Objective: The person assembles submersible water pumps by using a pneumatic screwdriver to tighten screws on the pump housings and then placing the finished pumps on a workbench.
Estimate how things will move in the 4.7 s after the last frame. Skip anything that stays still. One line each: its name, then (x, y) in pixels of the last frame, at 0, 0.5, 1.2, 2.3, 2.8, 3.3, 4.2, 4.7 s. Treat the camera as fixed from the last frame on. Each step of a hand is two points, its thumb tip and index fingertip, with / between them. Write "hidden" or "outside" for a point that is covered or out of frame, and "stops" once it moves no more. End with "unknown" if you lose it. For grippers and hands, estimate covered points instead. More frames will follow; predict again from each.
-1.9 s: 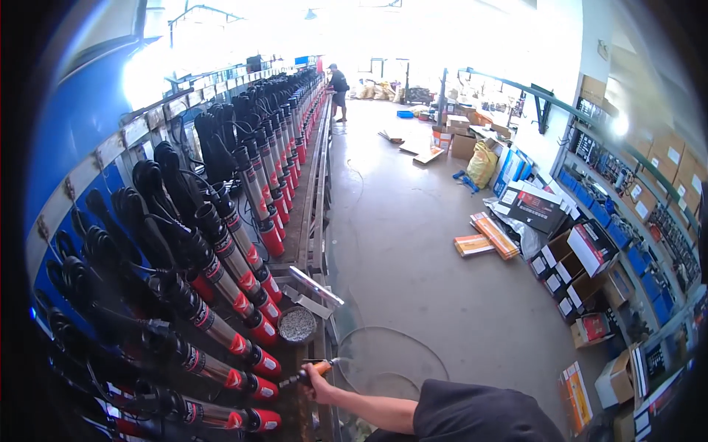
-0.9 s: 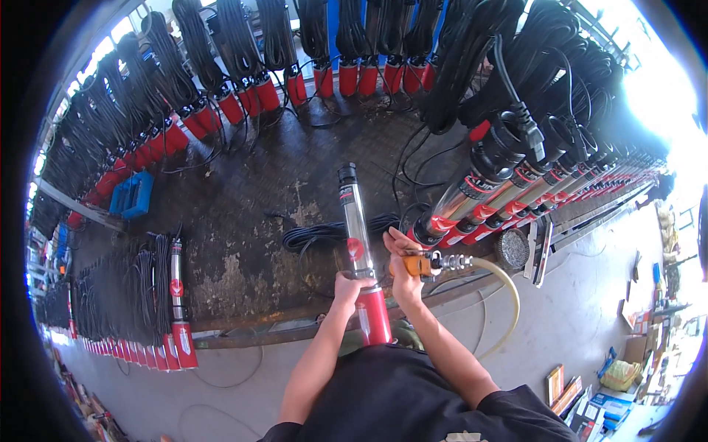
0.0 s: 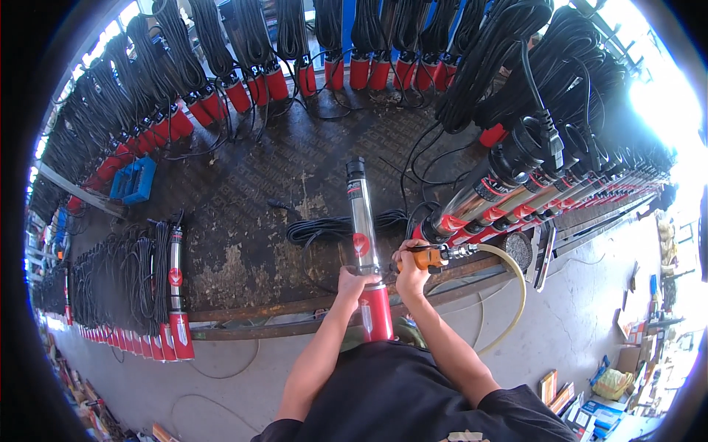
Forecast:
orange pneumatic screwdriver: (426, 257) (423, 259) (418, 264) (471, 375) (484, 365) (490, 349) (450, 309) (425, 281)
left hand: (378, 277)/(358, 268) (378, 277)/(358, 267) (377, 278)/(357, 269) (499, 247)/(501, 245) (514, 228)/(508, 231) (505, 242)/(497, 243) (391, 281)/(396, 289) (373, 280)/(378, 284)
right hand: (402, 253)/(411, 244) (397, 254)/(407, 246) (392, 260)/(400, 254) (473, 360)/(479, 361) (484, 353)/(490, 354) (486, 330)/(491, 330) (423, 297)/(430, 290) (400, 274)/(404, 267)

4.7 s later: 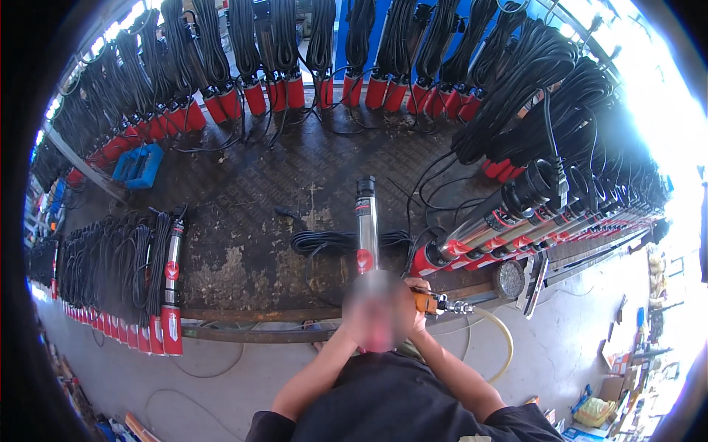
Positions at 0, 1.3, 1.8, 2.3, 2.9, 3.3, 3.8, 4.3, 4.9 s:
steel submersible pump with red base: (367, 263) (361, 286) (355, 276) (355, 276) (348, 277) (341, 273) (341, 273) (341, 273) (353, 274)
orange pneumatic screwdriver: (426, 302) (448, 299) (408, 258) (377, 214) (387, 195) (377, 193) (399, 192) (412, 209) (398, 202)
left hand: (373, 296)/(378, 300) (342, 295)/(344, 282) (362, 257)/(367, 261) (363, 224)/(364, 232) (357, 233)/(362, 230) (342, 237)/(345, 236) (363, 226)/(369, 229) (373, 221)/(378, 224) (376, 219)/(379, 218)
right hand: (402, 293)/(407, 287) (420, 291)/(426, 285) (401, 261)/(409, 248) (378, 220)/(383, 207) (387, 200)/(390, 192) (378, 196)/(379, 191) (397, 196)/(401, 189) (407, 209)/(411, 198) (395, 201)/(397, 192)

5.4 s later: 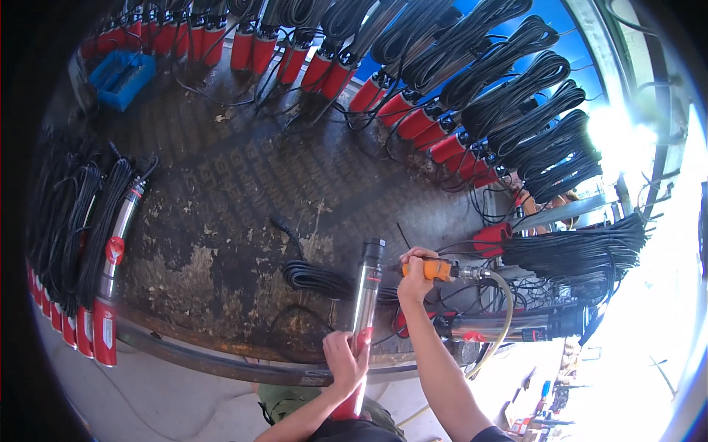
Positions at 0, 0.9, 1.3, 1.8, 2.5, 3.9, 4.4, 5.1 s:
steel submersible pump with red base: (361, 331) (332, 342) (317, 326) (340, 361) (327, 352) (337, 340) stops
orange pneumatic screwdriver: (436, 269) (399, 363) (404, 366) stops
long metal cable guard strip: hidden hidden hidden hidden hidden (430, 432) (388, 389) (355, 345)
left hand: (370, 344)/(353, 336) (330, 356)/(305, 336) (313, 346)/(286, 321) (336, 362)/(311, 342) (318, 352)/(300, 341) (429, 403)/(424, 406) (412, 325)/(405, 318) (385, 250)/(386, 251)
right hand: (411, 257)/(419, 253) (408, 359)/(390, 355) (333, 312)/(322, 320) (318, 410)/(342, 389) (454, 365)/(454, 364) (440, 406)/(439, 399) (377, 399)/(379, 403) (344, 359)/(357, 358)

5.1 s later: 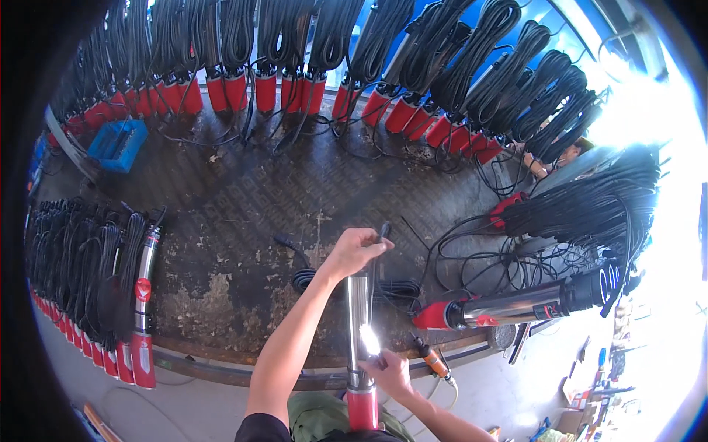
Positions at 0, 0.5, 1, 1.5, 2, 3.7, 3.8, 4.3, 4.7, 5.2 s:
long metal cable guard strip: (372, 345) (371, 253) (376, 321) (358, 314) (355, 326) (365, 321) (365, 322) stops
left hand: (380, 246)/(383, 247) (362, 236)/(368, 241) (362, 231)/(365, 241) (355, 241)/(350, 244) (360, 293)/(334, 280) (369, 292)/(346, 274) stops
right hand: (361, 360)/(375, 357) (362, 271)/(376, 274) (376, 316)/(382, 302) (355, 322)/(368, 303) (437, 344)/(438, 341) (361, 264)/(365, 259) (369, 261)/(372, 264) (366, 270)/(364, 266) (386, 315)/(382, 317) (429, 337)/(417, 345)

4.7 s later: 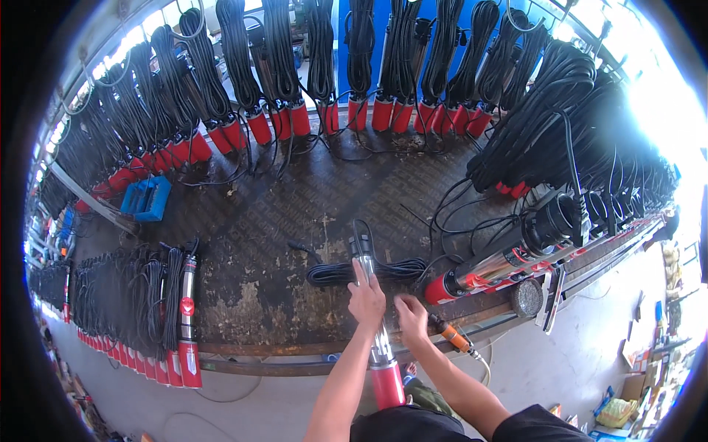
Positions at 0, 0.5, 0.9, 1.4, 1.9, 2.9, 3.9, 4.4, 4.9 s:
steel submersible pump with red base: (374, 323) (375, 322) (373, 323) (378, 327) (386, 324) (384, 325) (382, 325) (383, 323) (388, 322)
orange pneumatic screwdriver: (455, 337) (462, 339) (463, 333) (447, 348) (437, 336) (404, 236) (401, 237) (397, 234) (402, 241)
long metal cable guard strip: (373, 307) (377, 310) (379, 305) (360, 293) (337, 290) (358, 292) (355, 294) (354, 297) (347, 299)
right hand: (399, 296)/(397, 299) (454, 316)/(442, 325) (433, 334)/(439, 316) (418, 333)/(443, 322) (409, 320)/(437, 291) (385, 236)/(389, 227) stops

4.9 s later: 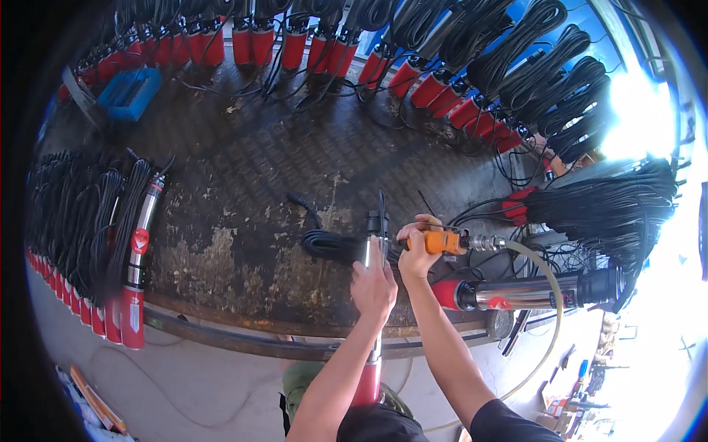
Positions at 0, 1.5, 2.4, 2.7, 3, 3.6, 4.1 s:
steel submersible pump with red base: (373, 312) (376, 311) (343, 311) (348, 314) stops
orange pneumatic screwdriver: (441, 241) (430, 228) (433, 340) (456, 423) outside (469, 425) (496, 420)
long metal cable guard strip: (375, 294) (373, 298) (374, 310) (435, 330) stops
left hand: (386, 267)/(371, 240) (391, 264)/(362, 249) (374, 264)/(361, 256) (480, 339)/(484, 334) (481, 302)/(480, 301) (509, 308)/(505, 309) (499, 328)/(496, 333)
right hand: (412, 228)/(417, 218) (401, 222)/(407, 212) (429, 338)/(437, 312) (456, 411)/(467, 408) (443, 433)/(448, 431) (470, 413)/(477, 410) (492, 403)/(501, 400)

